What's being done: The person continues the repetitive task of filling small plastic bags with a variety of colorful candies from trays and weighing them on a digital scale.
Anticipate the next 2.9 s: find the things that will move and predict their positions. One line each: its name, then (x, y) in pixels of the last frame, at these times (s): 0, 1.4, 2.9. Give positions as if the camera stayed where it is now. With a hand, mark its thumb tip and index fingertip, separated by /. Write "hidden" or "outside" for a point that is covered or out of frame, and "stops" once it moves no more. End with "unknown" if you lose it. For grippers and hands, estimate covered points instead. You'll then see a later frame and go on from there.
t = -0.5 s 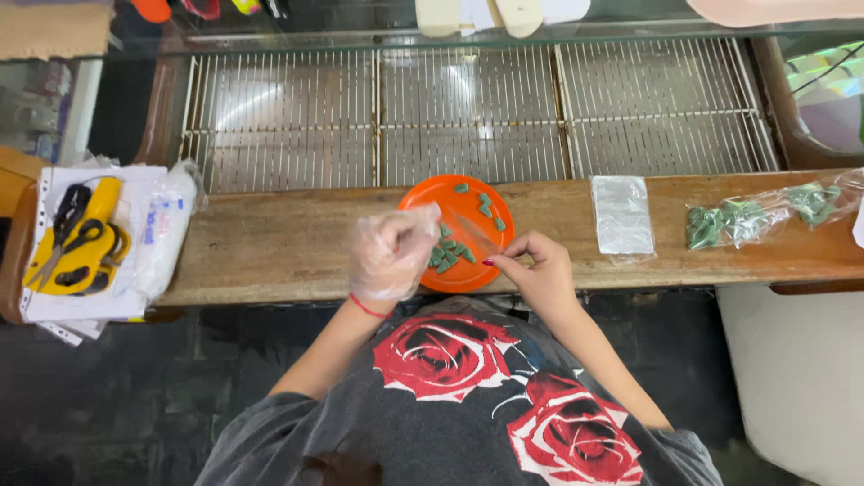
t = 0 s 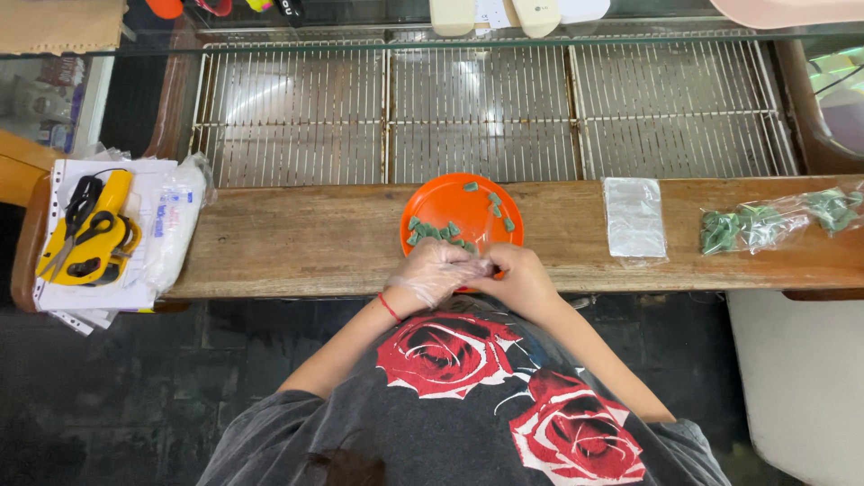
small clear plastic bag: (483, 251) (495, 269) (513, 261)
left hand: (481, 272)/(480, 276) (483, 278)/(474, 266) (484, 271)/(487, 234)
right hand: (472, 291)/(485, 277) (498, 255)/(505, 268) (533, 270)/(536, 284)

